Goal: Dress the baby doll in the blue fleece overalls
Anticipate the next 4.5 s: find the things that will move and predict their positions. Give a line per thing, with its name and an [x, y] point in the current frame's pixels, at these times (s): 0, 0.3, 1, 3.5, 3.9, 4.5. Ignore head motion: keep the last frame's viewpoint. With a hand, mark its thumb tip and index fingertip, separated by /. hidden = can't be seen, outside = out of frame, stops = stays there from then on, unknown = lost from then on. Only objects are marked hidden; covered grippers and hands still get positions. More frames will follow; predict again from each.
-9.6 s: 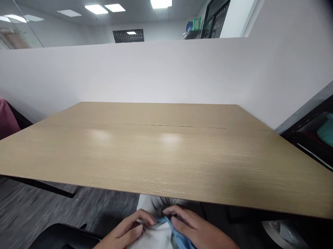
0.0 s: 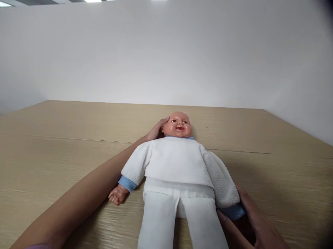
baby doll in white clothes: [178, 178] [179, 179] [179, 180] [169, 248] stops

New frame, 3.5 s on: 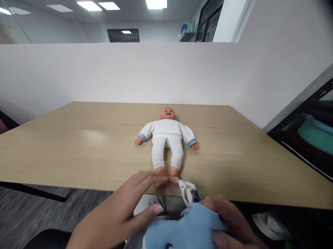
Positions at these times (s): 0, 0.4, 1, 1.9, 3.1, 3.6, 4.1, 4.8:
blue fleece overalls: hidden [195, 169] [167, 124] [168, 128] [171, 122] [174, 119] [174, 146] [172, 156]
left hand: [155, 209]/[162, 188] [177, 139]/[176, 141] [175, 97]/[176, 97] [170, 107]/[170, 106] [169, 113]/[167, 117] [165, 121]/[166, 116] [165, 155]/[167, 149] [163, 147]/[163, 149]

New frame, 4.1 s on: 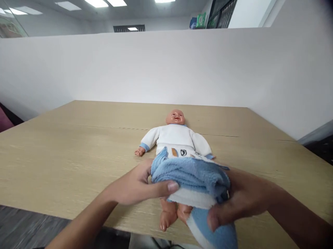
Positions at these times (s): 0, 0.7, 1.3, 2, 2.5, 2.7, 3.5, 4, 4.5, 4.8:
blue fleece overalls: [191, 183] [182, 181] [177, 184] [172, 200] [172, 179] [173, 173] [176, 181] [178, 180] [188, 177] [192, 178]
left hand: [177, 202]/[178, 186] [170, 168]/[170, 168] [165, 179]/[168, 166] [158, 204]/[161, 187] [155, 172]/[156, 163] [155, 164]/[157, 159] [170, 152]/[171, 141] [190, 154]/[196, 145] [188, 161]/[190, 162] [183, 185]/[193, 180]

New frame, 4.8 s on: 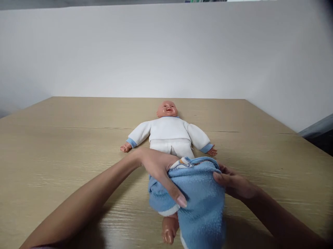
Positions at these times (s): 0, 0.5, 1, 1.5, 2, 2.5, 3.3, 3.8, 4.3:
blue fleece overalls: [193, 195] [198, 194] [196, 192] [189, 183] [187, 180] [192, 196] [189, 202] [193, 209] [192, 214]
left hand: [181, 213]/[193, 199] [184, 204]/[190, 196] [183, 197]/[203, 182] [186, 180]/[191, 177] [170, 205]/[191, 186] [189, 184]/[194, 179] [187, 202]/[184, 174] [189, 211]/[186, 177] [193, 209]/[190, 178]
right hand: [210, 175]/[195, 174] [216, 178]/[190, 165] [230, 205]/[185, 174] [214, 185]/[187, 176] [205, 194]/[184, 174] [198, 198]/[195, 181] [203, 213]/[199, 190] unknown

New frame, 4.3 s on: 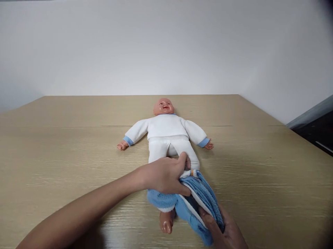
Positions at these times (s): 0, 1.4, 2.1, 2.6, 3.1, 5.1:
blue fleece overalls: [190, 203] [194, 210] [194, 206] [193, 199] [194, 193] [169, 168]
left hand: [191, 197]/[187, 170] [188, 207]/[197, 167] [190, 192]/[197, 171] [190, 188]/[192, 172] [193, 191]/[198, 169] unknown
right hand: [203, 205]/[197, 196] [206, 214]/[203, 198] [207, 212]/[207, 200] unknown

